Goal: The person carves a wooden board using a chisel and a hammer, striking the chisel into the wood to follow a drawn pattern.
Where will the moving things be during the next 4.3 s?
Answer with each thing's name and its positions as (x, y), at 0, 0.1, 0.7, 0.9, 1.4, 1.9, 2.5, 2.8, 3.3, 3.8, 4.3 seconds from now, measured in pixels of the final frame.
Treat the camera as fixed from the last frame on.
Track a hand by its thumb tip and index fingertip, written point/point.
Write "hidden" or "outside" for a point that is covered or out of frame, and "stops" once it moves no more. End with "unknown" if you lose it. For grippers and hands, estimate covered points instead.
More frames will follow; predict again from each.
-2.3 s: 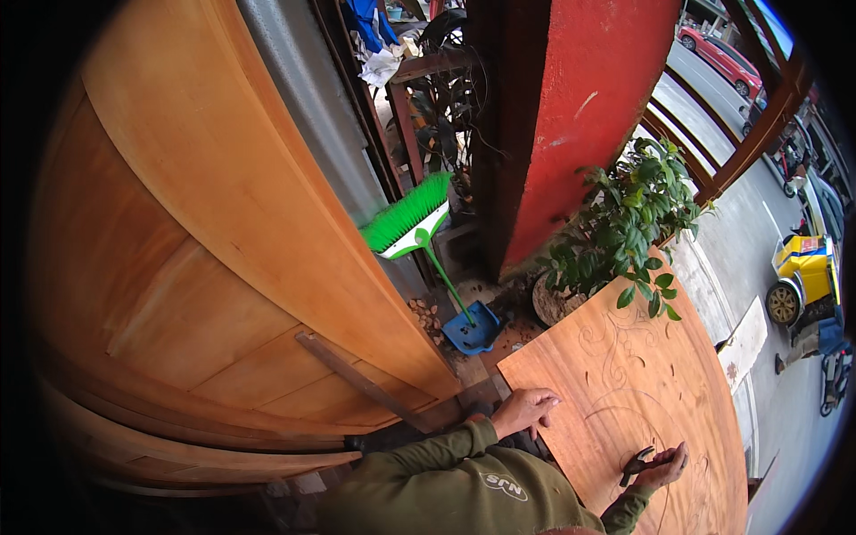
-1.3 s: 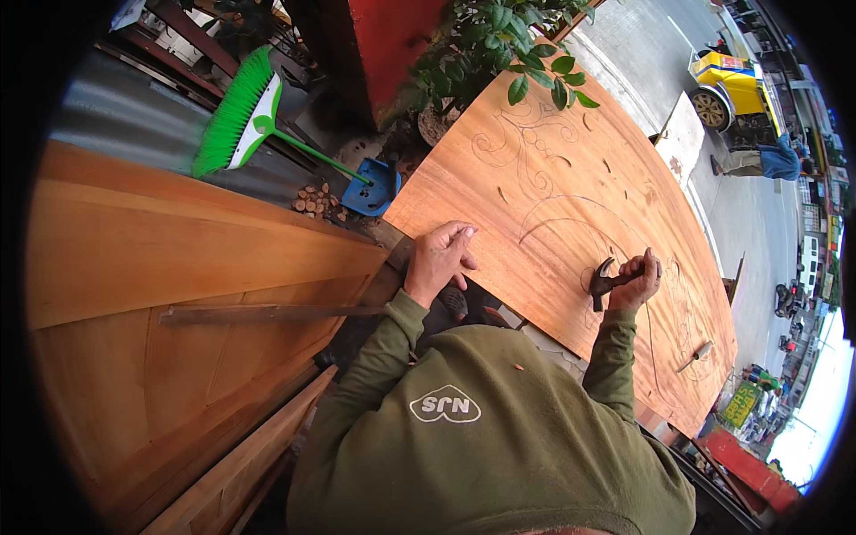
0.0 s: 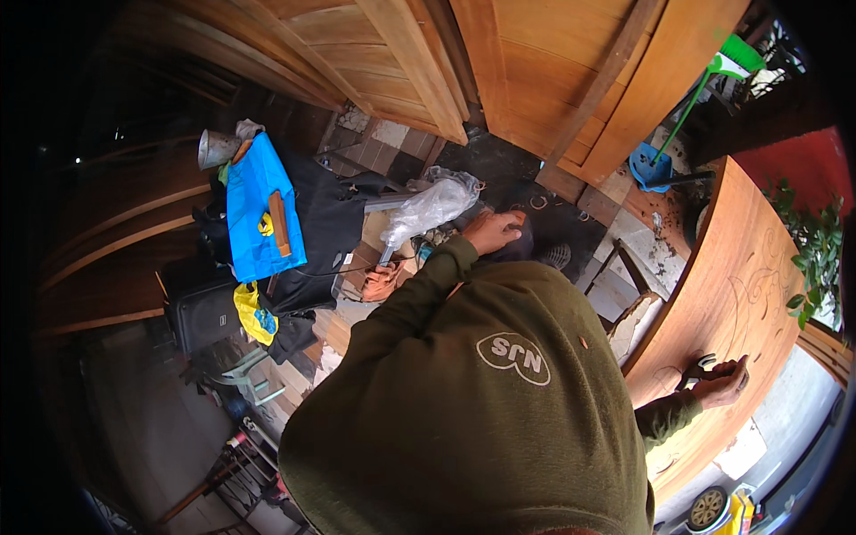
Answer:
claw hammer with wooden handle: (704, 373) (704, 367) (648, 228) (559, 217) (541, 233) (542, 220) (566, 212) (599, 217) (617, 234) (603, 221) (592, 211)
small metal nail: hidden hidden hidden hidden hidden hidden hidden (484, 172) (529, 222) (519, 209) (525, 206)
left hand: (519, 234)/(517, 222) (512, 237)/(511, 224) (366, 216)/(364, 213) (319, 210)/(315, 204) (305, 196)/(303, 194) (295, 192)/(291, 189) (351, 164)/(351, 154) (468, 178)/(469, 167) (517, 221)/(520, 213) (510, 209)/(507, 196) (519, 207)/(514, 196)
right hand: (747, 358)/(733, 369) (744, 339)/(730, 354) (701, 182)/(692, 207) (612, 142)/(603, 165) (592, 161)/(581, 182) (614, 163)/(600, 189) (629, 186)/(610, 201) (645, 191)/(628, 181) (647, 192)/(630, 180) (667, 191)/(630, 169) (688, 202)/(644, 190)

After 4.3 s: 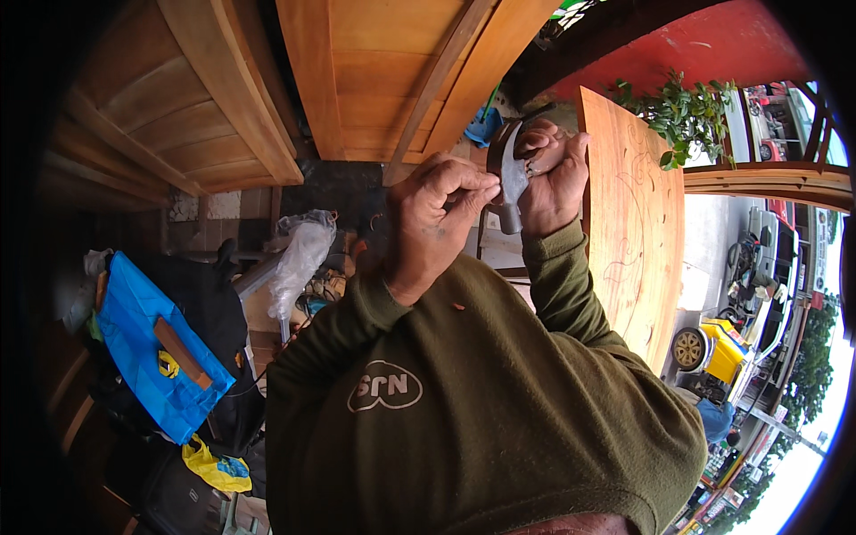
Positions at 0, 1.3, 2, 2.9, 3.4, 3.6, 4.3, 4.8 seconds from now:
claw hammer with wooden handle: (516, 173) (524, 177) (561, 176) (638, 153) (761, 156) (791, 175) (748, 54) (723, 52)
left hand: (491, 189)/(487, 180) (489, 187)/(492, 180) (535, 181)/(534, 178) (542, 40)/(540, 40) outside unknown
right hand: (594, 133)/(559, 137) (602, 139)/(567, 141) (626, 150)/(597, 148) (687, 184)/(672, 175) (789, 214)/(782, 201) (805, 221)/(800, 211) (762, 85)/(759, 81) (738, 65)/(733, 68)

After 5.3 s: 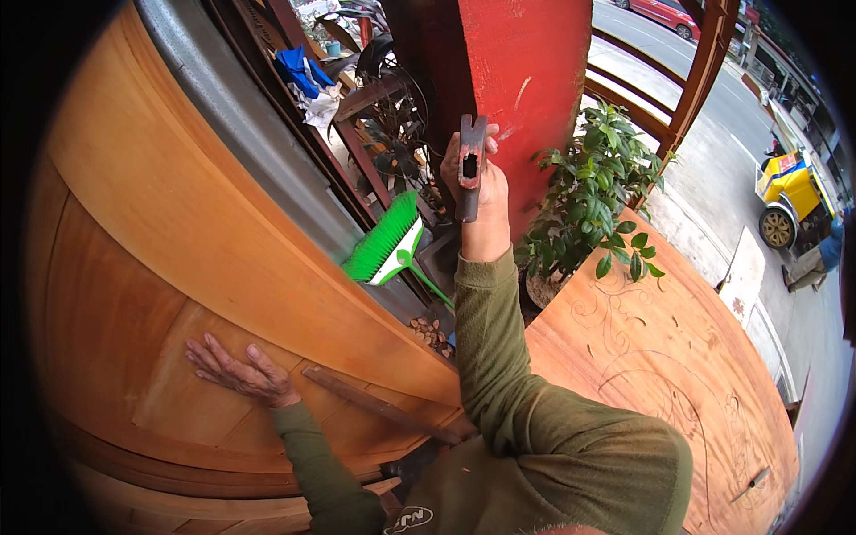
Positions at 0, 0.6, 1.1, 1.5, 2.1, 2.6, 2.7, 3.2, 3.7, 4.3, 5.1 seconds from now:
claw hammer with wooden handle: (471, 163) (402, 362) (460, 390) (467, 366) (498, 320) (691, 98) (726, 91) (541, 7) outside (680, 46) (626, 6)
left hand: (249, 344)/(205, 331) (363, 394)/(354, 354) (427, 386)/(434, 373) (440, 372)/(453, 371) (451, 361)/(439, 337) (342, 319)/(301, 304) (351, 323)/(306, 307) unknown
right hand: (476, 141)/(492, 151) (451, 282)/(434, 306) (505, 338)/(494, 370) (518, 332)/(500, 356) (558, 293)/(544, 323) (779, 178)/(738, 158) (802, 191)/(796, 143) (627, 20)/(589, 10) (630, 23)/(594, 11) (737, 134)/(697, 80) (708, 76)/(664, 36)

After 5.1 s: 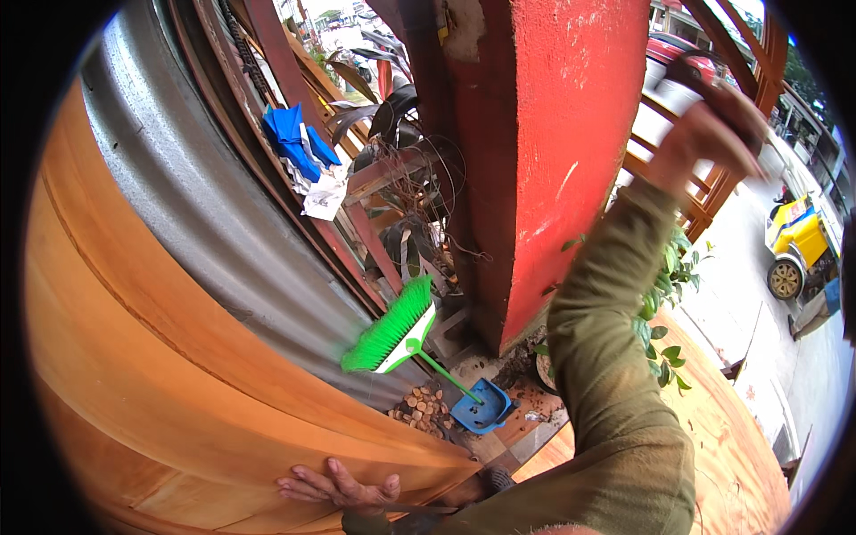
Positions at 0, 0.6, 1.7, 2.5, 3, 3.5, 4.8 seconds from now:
claw hammer with wooden handle: (716, 96) (603, 212) outside outside outside outside outside
right hand: (790, 203)/(753, 144) (715, 209)/(679, 218) outside outside outside outside outside

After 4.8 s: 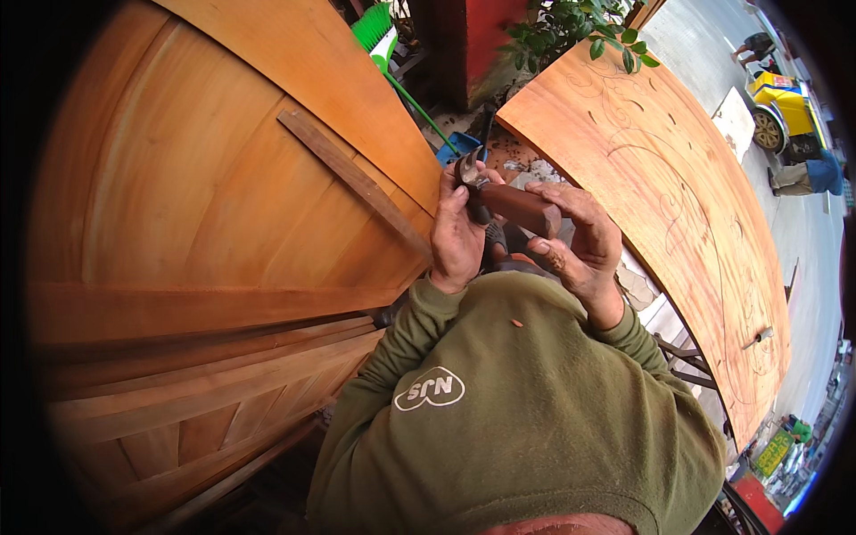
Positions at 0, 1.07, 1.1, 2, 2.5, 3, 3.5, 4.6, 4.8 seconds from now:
claw hammer with wooden handle: (498, 199) (482, 295) (479, 298) (476, 381) (468, 403) (467, 388) (462, 400) (468, 422) (475, 422)
left hand: (459, 189)/(475, 164) (480, 311)/(463, 296) (479, 316)/(463, 301) (406, 503)/(399, 501) (402, 495)/(395, 493) (401, 497)/(396, 497) (398, 495)/(394, 494) (446, 458)/(444, 454) (463, 431)/(465, 426)
right hand: (526, 249)/(545, 194) (488, 280)/(467, 266) (487, 286)/(465, 273) (479, 373)/(461, 361) (472, 399)/(458, 387) (474, 384)/(456, 372) (466, 395)/(448, 384) (471, 414)/(449, 408) (474, 412)/(453, 406)

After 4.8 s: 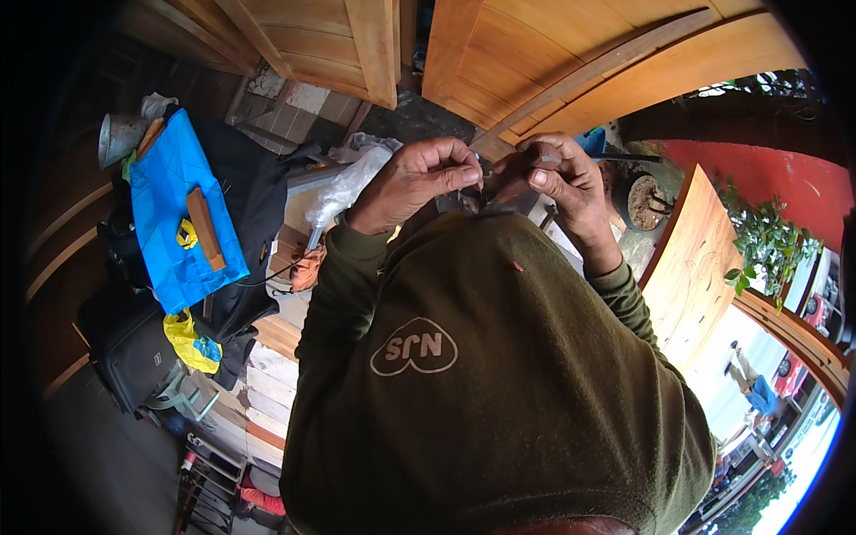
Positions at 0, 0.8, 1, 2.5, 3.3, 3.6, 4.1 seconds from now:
claw hammer with wooden handle: (506, 182) (522, 189) (521, 188) (563, 201) (558, 203) (557, 206) (576, 202)
left hand: (474, 171)/(476, 173) (495, 195)/(497, 193) (497, 192)/(498, 191) (541, 195)/(555, 166) (528, 208)/(541, 186) (528, 203)/(529, 206) (547, 190)/(550, 193)
right hand: (535, 173)/(525, 146) (533, 199)/(531, 169) (535, 199)/(532, 170) (582, 201)/(581, 187) (570, 204)/(573, 188) (571, 209)/(577, 190) (592, 204)/(600, 188)

